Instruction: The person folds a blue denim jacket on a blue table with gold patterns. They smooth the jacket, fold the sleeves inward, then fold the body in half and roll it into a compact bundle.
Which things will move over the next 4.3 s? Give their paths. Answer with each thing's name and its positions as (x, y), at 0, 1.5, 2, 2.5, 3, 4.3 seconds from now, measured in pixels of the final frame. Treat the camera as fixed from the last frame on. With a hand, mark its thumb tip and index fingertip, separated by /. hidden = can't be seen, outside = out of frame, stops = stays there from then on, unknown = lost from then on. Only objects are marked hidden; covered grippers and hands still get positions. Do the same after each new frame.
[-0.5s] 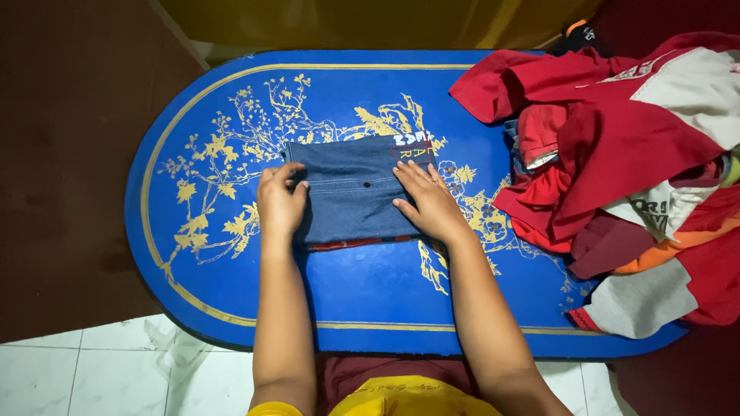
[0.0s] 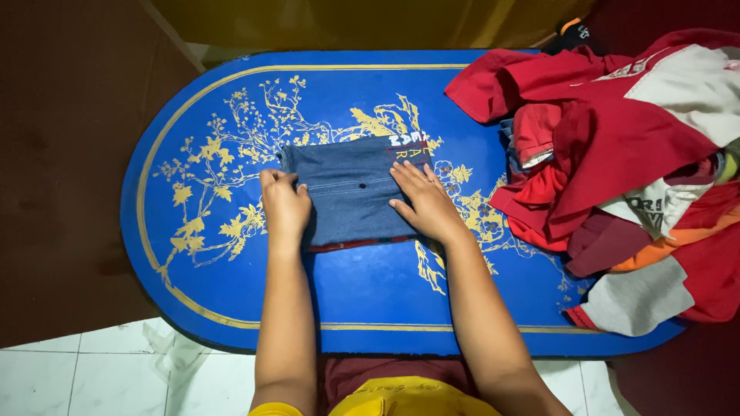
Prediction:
left hand: (304, 189)/(297, 179) (348, 189)/(347, 155) (346, 189)/(359, 178) (346, 187)/(333, 156) (330, 170)/(306, 145) (292, 161)/(280, 150)
right hand: (391, 203)/(390, 172) (369, 179)/(380, 154) (368, 170)/(383, 142) stops

